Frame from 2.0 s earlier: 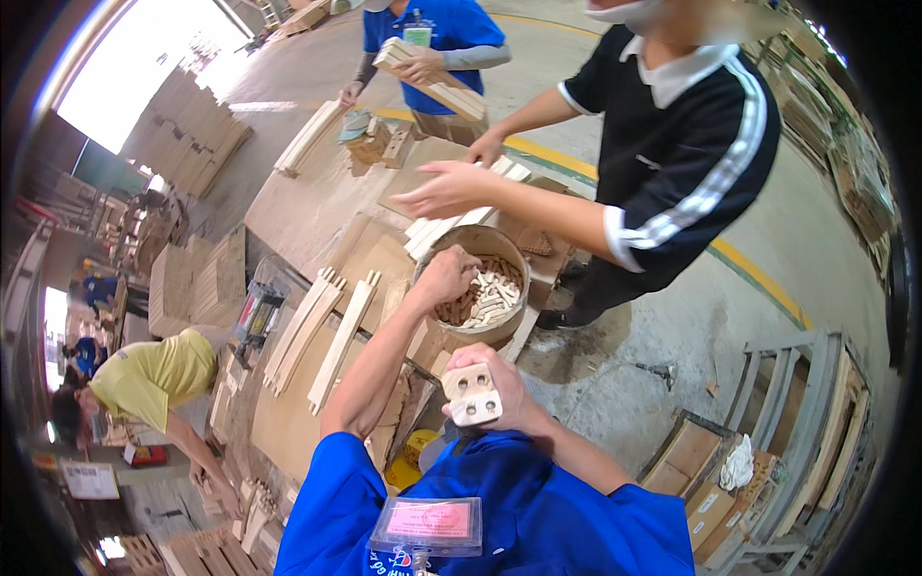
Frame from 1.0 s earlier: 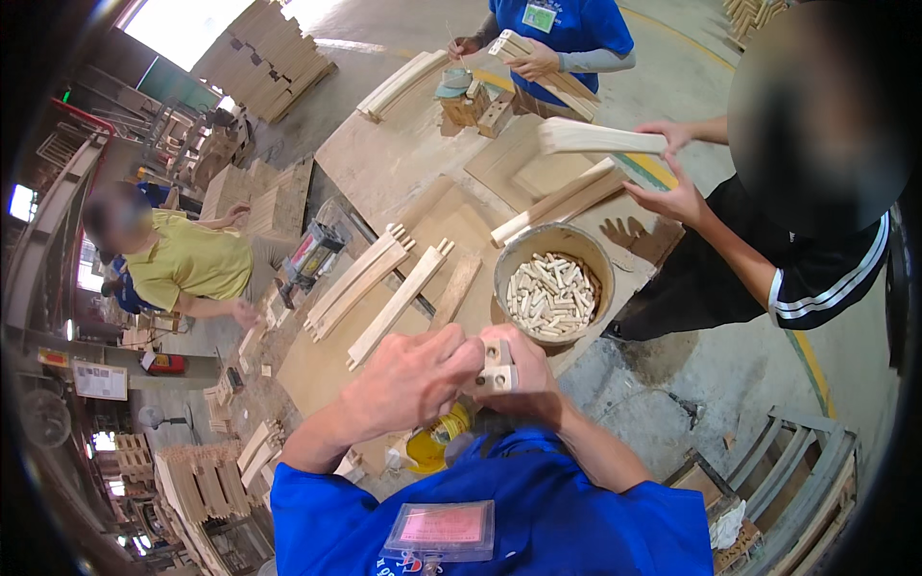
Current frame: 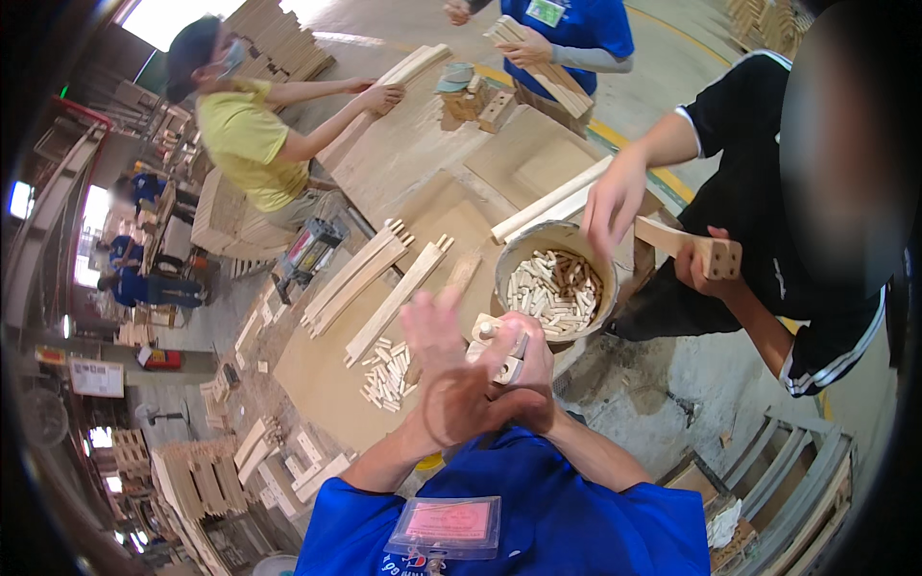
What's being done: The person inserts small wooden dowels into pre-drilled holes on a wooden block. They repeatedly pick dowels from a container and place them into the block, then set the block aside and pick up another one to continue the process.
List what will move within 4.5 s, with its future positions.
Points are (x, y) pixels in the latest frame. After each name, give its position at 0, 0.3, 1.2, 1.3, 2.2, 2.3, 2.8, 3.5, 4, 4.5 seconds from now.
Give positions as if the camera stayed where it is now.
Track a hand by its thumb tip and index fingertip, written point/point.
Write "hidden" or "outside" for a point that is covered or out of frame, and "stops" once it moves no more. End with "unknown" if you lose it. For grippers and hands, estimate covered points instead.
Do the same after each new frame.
pair of drilled wooden rails: (496, 351) (562, 365) (556, 395) (545, 395) (484, 359) (488, 362) (488, 370) (484, 363) (514, 407) (508, 341)
small wooden dowel: (487, 330) (594, 358) (556, 386) (543, 382) hidden hidden hidden hidden hidden (503, 318)
small wooden dowel: hidden hidden hidden hidden (485, 348) (488, 349) (494, 350) (512, 380) (521, 395) (520, 322)
left hand: (533, 404)/(515, 337) (452, 335)/(438, 290) (531, 294)/(528, 288) (525, 296)/(521, 288) (473, 351)/(475, 337) (472, 373)/(469, 356) (480, 362)/(476, 349) (489, 355)/(489, 335) (523, 315)/(532, 305) (469, 306)/(479, 296)
right hand: (469, 367)/(512, 323) (523, 375)/(565, 337) (513, 394)/(555, 362) (507, 392)/(548, 358) (466, 380)/(490, 329) (463, 380)/(486, 332) (467, 369)/(488, 331) (462, 372)/(489, 333) (492, 412)/(523, 373) (487, 360)/(522, 314)

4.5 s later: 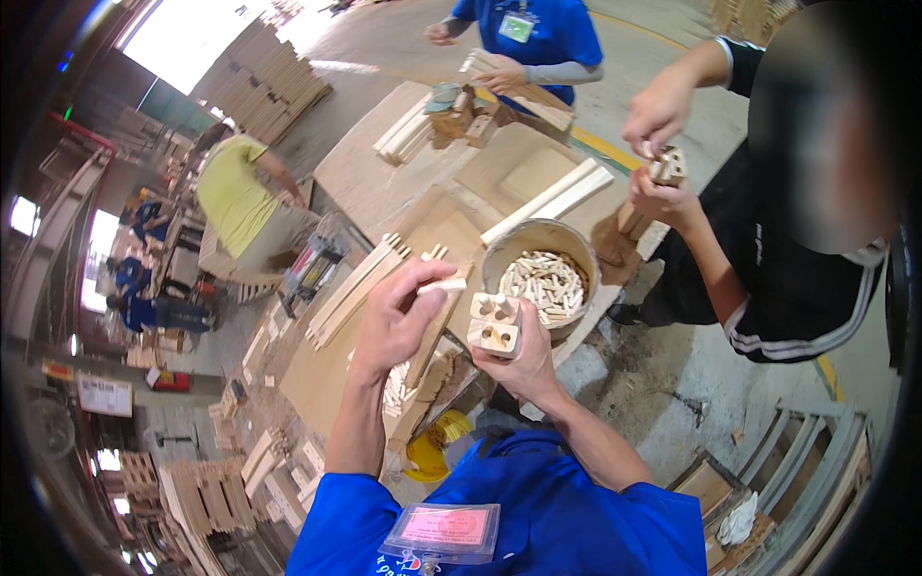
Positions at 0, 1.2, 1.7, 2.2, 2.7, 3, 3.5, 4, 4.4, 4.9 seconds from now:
pair of drilled wooden rails: (491, 328) (507, 395) (496, 336) (453, 339) (462, 330) (483, 329) (490, 325) (483, 338) (392, 345) (365, 315)
flat wooden striking stick: (436, 324) (436, 324) (436, 324) (436, 324) (436, 324) (439, 308) (210, 320) (420, 311) (305, 416) (332, 460)
small wooden dowel: (486, 307) (502, 383) (490, 316) (480, 315) (470, 313) (464, 312) (472, 304) hidden hidden hidden
small wooden dowel: (501, 310) (523, 387) (509, 323) (499, 319) (488, 315) (482, 313) (492, 305) hidden hidden hidden
small wooden dowel: (444, 287) (500, 413) (482, 343) (475, 342) (468, 341) (464, 340) (474, 332) hidden hidden hidden
small wooden dowel: hidden hidden (468, 240) (424, 349) (465, 344) (484, 342) (493, 334) hidden hidden hidden
left hand: (446, 289)/(455, 280) (532, 307)/(531, 302) (453, 249)/(464, 240) (408, 361)/(411, 345) (437, 347)/(422, 327) (438, 332)/(422, 324) (353, 344)/(340, 319) (363, 366)/(347, 338) (330, 418)/(323, 420) (350, 461)/(344, 462)
right hand: (474, 349)/(503, 302) (481, 397)/(512, 349) (475, 354)/(511, 303) (440, 356)/(454, 309) (443, 351)/(460, 303) (454, 357)/(479, 302) (463, 352)/(488, 300) (445, 354)/(468, 308) (395, 367)/(383, 332) (380, 309)/(364, 291)

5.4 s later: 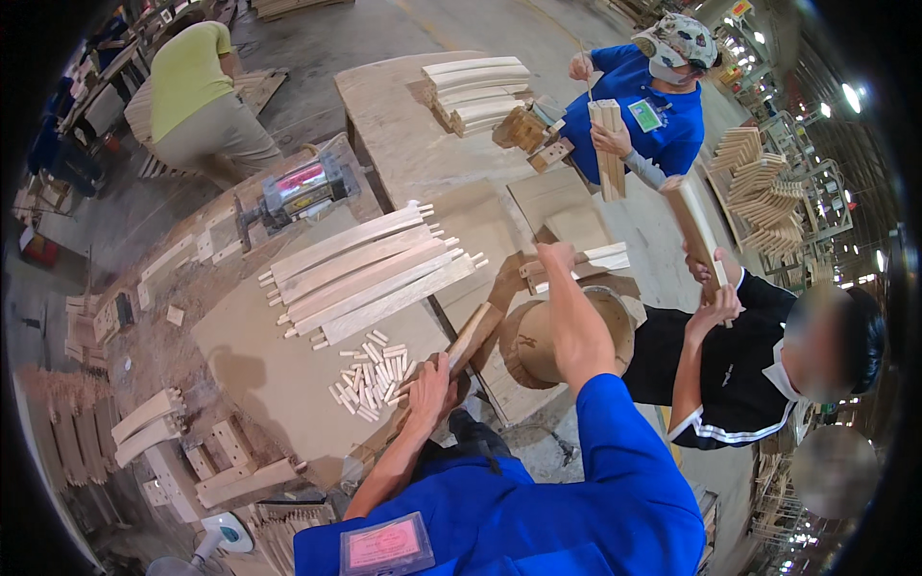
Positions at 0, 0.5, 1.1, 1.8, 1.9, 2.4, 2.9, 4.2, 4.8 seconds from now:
pair of drilled wooden rails: (588, 262) (570, 261) (548, 255) (543, 382) (544, 382) (544, 347) (536, 372) (580, 405) (563, 401)
flat wooden striking stick: (454, 356) (439, 340) (423, 361) (437, 353) stops
left hand: (455, 382)/(445, 351) (442, 357)/(432, 327) (446, 357)/(422, 335) (537, 405)/(532, 371) (536, 405)/(530, 374) (540, 376)/(526, 343) (534, 378)/(534, 353) (612, 340)/(611, 333) (595, 387)/(593, 382)
right hand: (540, 248)/(566, 248) (542, 244)/(548, 266) (519, 293)/(517, 269) (541, 418)/(551, 359) (544, 408)/(551, 365) (532, 402)/(564, 322) (527, 397)/(542, 339) (555, 419)/(578, 383) (542, 410)/(568, 376)

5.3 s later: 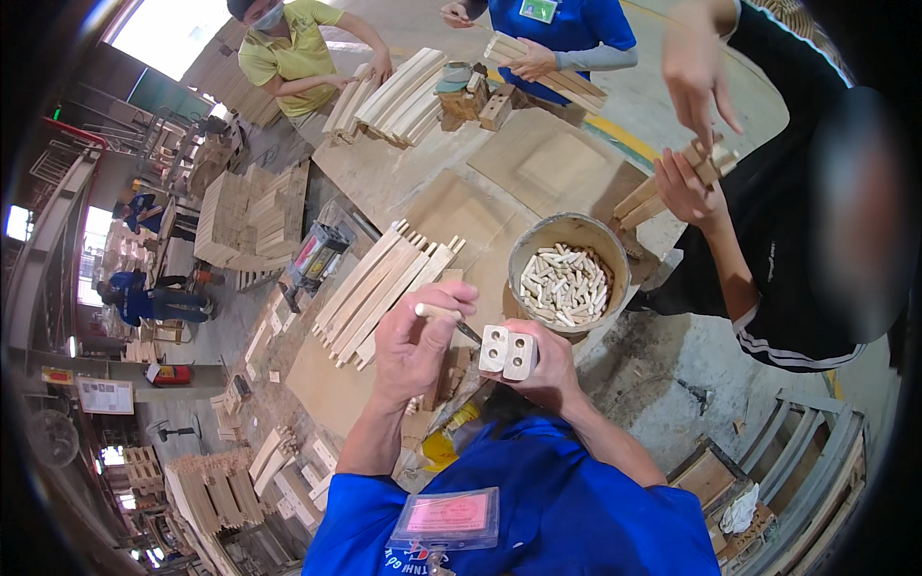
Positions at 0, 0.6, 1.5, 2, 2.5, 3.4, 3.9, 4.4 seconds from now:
pair of drilled wooden rails: (506, 354) (493, 365) (501, 385) (519, 367) (485, 356) (531, 385) (516, 355) (494, 357)
small wooden dowel: (438, 312) (478, 347) (483, 366) (503, 347) (461, 329) (523, 363) (498, 332) hidden
small wooden dowel: hidden hidden hidden (533, 241) (457, 357) (510, 388) (489, 357) hidden
small wooden dowel: hidden hidden hidden hidden hidden hidden (512, 303) (488, 350)
left hand: (457, 317)/(461, 311) (463, 356)/(465, 349) (547, 274)/(544, 265) (537, 253)/(536, 244) (455, 354)/(450, 348) (564, 267)/(562, 261) (507, 291)/(512, 286) (488, 349)/(481, 339)
right hand: (487, 374)/(507, 327) (482, 376)/(497, 336) (497, 389)/(508, 351) (502, 378)/(525, 339) (467, 369)/(488, 330) (513, 384)/(541, 354) (490, 369)/(520, 328) (476, 365)/(493, 330)

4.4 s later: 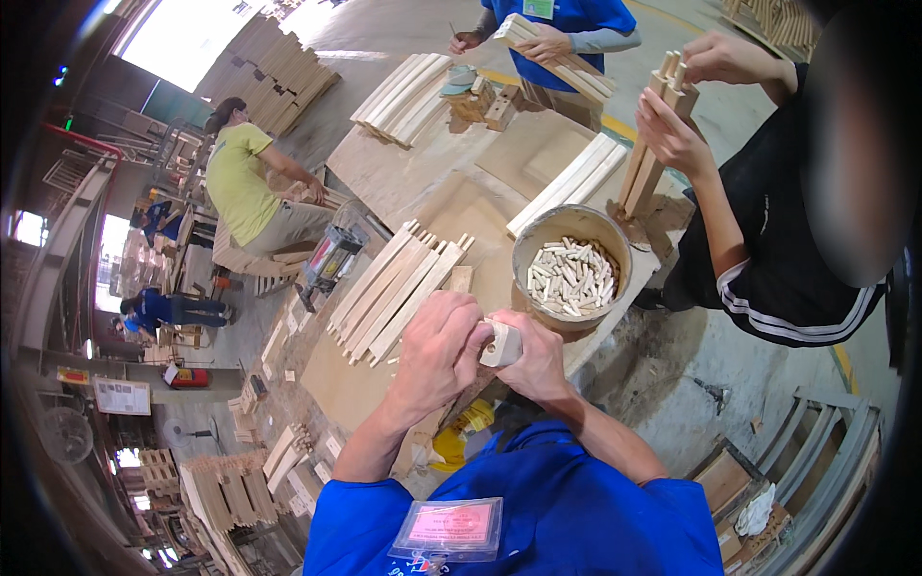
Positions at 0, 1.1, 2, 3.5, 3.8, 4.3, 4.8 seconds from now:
pair of drilled wooden rails: (498, 344) (520, 369) (500, 340) (554, 346) (516, 399) (511, 382) (542, 400)
flat wooden striking stick: (458, 282) (458, 282) hidden (458, 318) (471, 280) stops
small wooden dowel: (487, 331) (527, 361) hidden hidden hidden hidden hidden
left hand: (487, 330)/(480, 319) (566, 292)/(562, 288) (490, 344)/(481, 336) (458, 353)/(440, 337) (505, 404)/(479, 353) (539, 390)/(528, 340) (566, 278)/(568, 273)
right hand: (481, 353)/(497, 317) (509, 375)/(526, 335) (480, 348)/(500, 310) (545, 355)/(563, 315) (618, 352)/(596, 343) (518, 403)/(555, 332) (509, 404)/(543, 354)

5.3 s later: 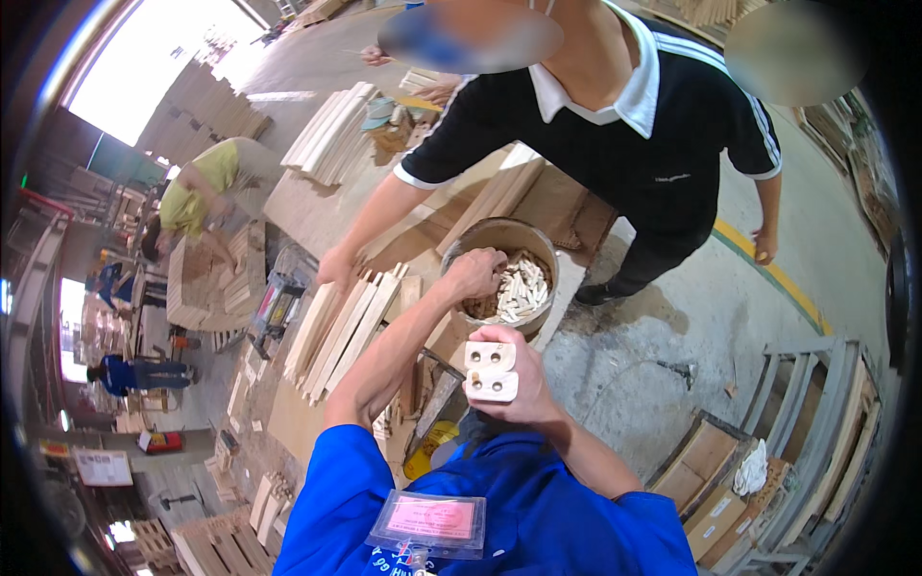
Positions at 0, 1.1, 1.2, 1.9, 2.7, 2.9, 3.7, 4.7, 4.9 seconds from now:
pair of drilled wooden rails: (490, 372) (443, 366) (444, 369) (501, 389) (567, 392) (610, 377) (552, 338) (585, 333) (589, 336)
small wooden dowel: hidden hidden hidden (479, 363) (536, 365) (590, 342) (525, 305) (569, 293) (578, 295)
small wooden dowel: hidden hidden hidden (442, 384) (552, 374) (608, 347) (540, 313) (581, 302) (589, 305)
small wooden dowel: hidden hidden hidden hidden hidden hidden (510, 330) (563, 314) (572, 314)
left hand: (500, 273)/(502, 266) (424, 355)/(405, 341) (426, 354)/(410, 339) (447, 395)/(448, 381) (504, 329)/(511, 316) (522, 310)/(523, 308) (503, 327)/(506, 317) (520, 268)/(512, 262) (531, 280)/(525, 273)
right hand: (462, 393)/(481, 333) (428, 387)/(423, 326) (428, 388)/(423, 327) (499, 421)/(489, 367) (561, 420)/(566, 375) (586, 410)/(597, 359) (542, 367)/(552, 322) (567, 353)/(588, 319) (565, 356)/(589, 325)

